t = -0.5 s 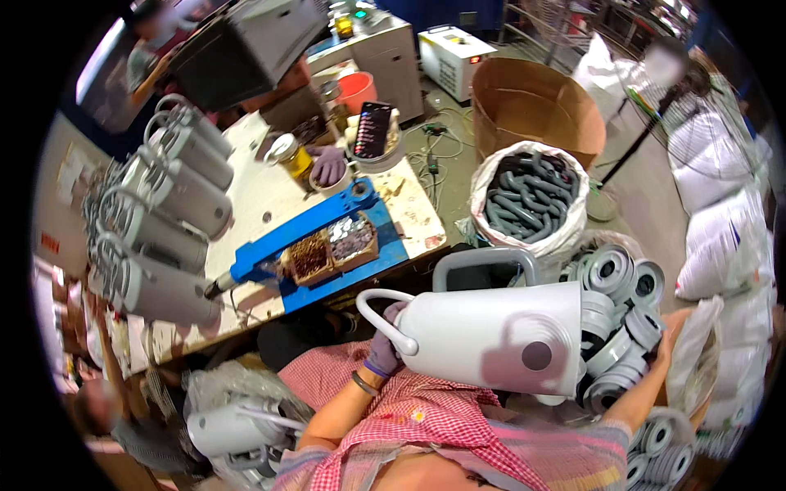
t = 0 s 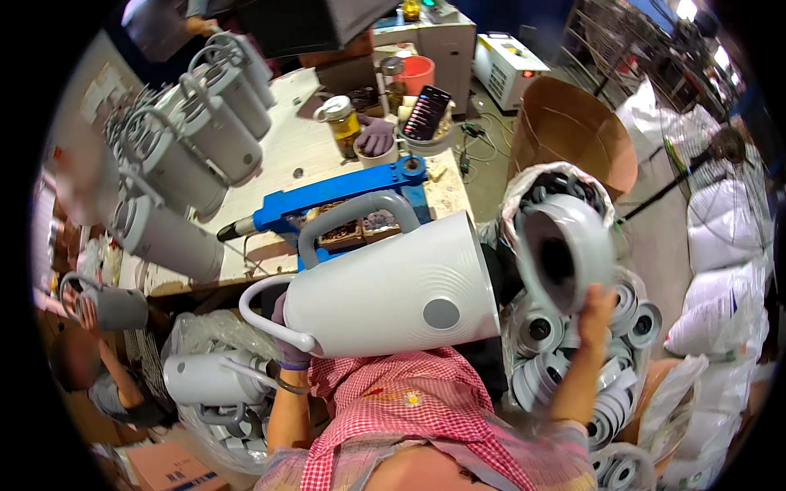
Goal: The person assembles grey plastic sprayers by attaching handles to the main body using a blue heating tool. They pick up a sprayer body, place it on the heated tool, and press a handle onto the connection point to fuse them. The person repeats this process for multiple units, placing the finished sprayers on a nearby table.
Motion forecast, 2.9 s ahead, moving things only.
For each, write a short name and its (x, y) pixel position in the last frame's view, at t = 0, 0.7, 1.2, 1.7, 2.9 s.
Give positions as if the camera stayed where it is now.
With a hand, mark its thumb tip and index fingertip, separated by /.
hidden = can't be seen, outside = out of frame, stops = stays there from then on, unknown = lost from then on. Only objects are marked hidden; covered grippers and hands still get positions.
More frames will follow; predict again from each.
grey plastic jug with dark side handle: (391, 295) (300, 330) (245, 310) (197, 333) (161, 248)
round grey plastic base cap: (565, 254) (386, 274) (322, 241) (266, 236) (193, 269)
grey plastic jug with loop handle: (221, 139) (221, 139) (221, 139) (221, 139) (205, 133)
left hand: (299, 308)/(298, 291) (227, 353)/(242, 337) (188, 378)/(178, 369) (150, 421)/(141, 408) (107, 211)/(98, 216)
right hand: (582, 291)/(586, 279) (401, 363)/(390, 278) (337, 182)/(300, 180) (267, 240)/(265, 246) (237, 26)/(252, 46)

